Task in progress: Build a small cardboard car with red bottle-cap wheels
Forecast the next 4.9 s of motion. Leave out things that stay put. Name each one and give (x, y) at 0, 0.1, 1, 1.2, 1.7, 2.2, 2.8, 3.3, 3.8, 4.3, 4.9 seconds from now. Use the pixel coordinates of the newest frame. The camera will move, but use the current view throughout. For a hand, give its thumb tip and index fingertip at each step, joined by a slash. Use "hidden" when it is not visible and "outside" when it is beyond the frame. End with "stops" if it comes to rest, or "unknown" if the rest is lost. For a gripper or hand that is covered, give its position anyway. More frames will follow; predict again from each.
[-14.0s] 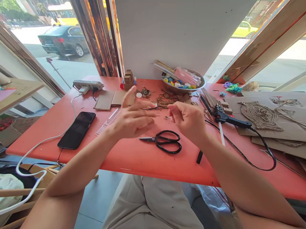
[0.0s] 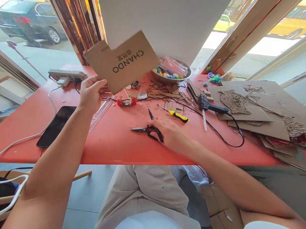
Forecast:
CHANDO cardboard sheet: (123, 62) (136, 76) (157, 138) stops
black marker pen: (155, 125) (163, 130) (172, 150) (172, 153) (172, 154) (172, 153) (172, 154) (173, 153) (173, 153) (173, 144) (162, 116)
black scissors: (149, 131) (156, 135) (194, 135) stops
clear plastic ruler: (100, 113) (100, 113) (100, 113) (106, 108) (104, 145) (143, 144) (141, 133) (139, 137) (137, 137) stops
left hand: (108, 82)/(104, 79) (115, 85)/(112, 83) (107, 121)/(104, 124) (96, 117)/(99, 115) (102, 169)/(96, 146) (125, 166)/(131, 145) (135, 148)/(143, 133) (133, 141)/(140, 128) stops
right hand: (150, 130)/(147, 128) (156, 133)/(152, 134) (163, 153)/(159, 146) (164, 156)/(159, 147) (164, 157)/(159, 150) (164, 157)/(159, 150) (165, 157)/(159, 151) (166, 157)/(160, 151) (165, 156)/(161, 151) (165, 148)/(154, 140) (142, 111)/(151, 118)

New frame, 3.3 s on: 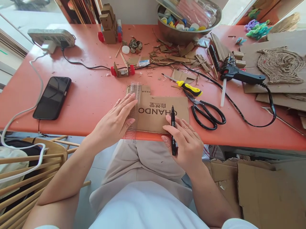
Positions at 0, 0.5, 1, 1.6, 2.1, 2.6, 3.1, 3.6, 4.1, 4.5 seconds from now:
black marker pen: (173, 130) (173, 130) (174, 119) (163, 85) (157, 92) (156, 92) (153, 95) (148, 103) (146, 106) (147, 103)
right hand: (165, 133)/(159, 127) (164, 132)/(160, 128) (163, 123)/(151, 114) (137, 78)/(150, 88) (131, 92)/(145, 102) (131, 93)/(145, 102) (129, 99)/(144, 106) (128, 108)/(142, 113) (130, 112)/(140, 117) (130, 108)/(140, 114)

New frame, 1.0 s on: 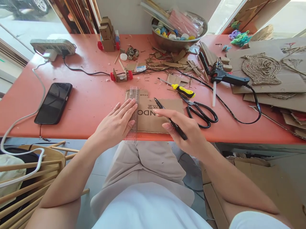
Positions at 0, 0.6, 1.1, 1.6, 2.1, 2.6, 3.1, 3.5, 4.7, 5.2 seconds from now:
black marker pen: (171, 119) (159, 88) (154, 95) (153, 95) (150, 98) (146, 105) (145, 108) (145, 105) (149, 92) (153, 82)
right hand: (161, 123)/(150, 116) (136, 83)/(147, 92) (130, 95)/(143, 104) (131, 96)/(144, 104) (129, 102)/(143, 109) (128, 110)/(141, 115) (130, 114)/(140, 118) (130, 110)/(139, 116) (128, 96)/(142, 100) (133, 91)/(144, 92)

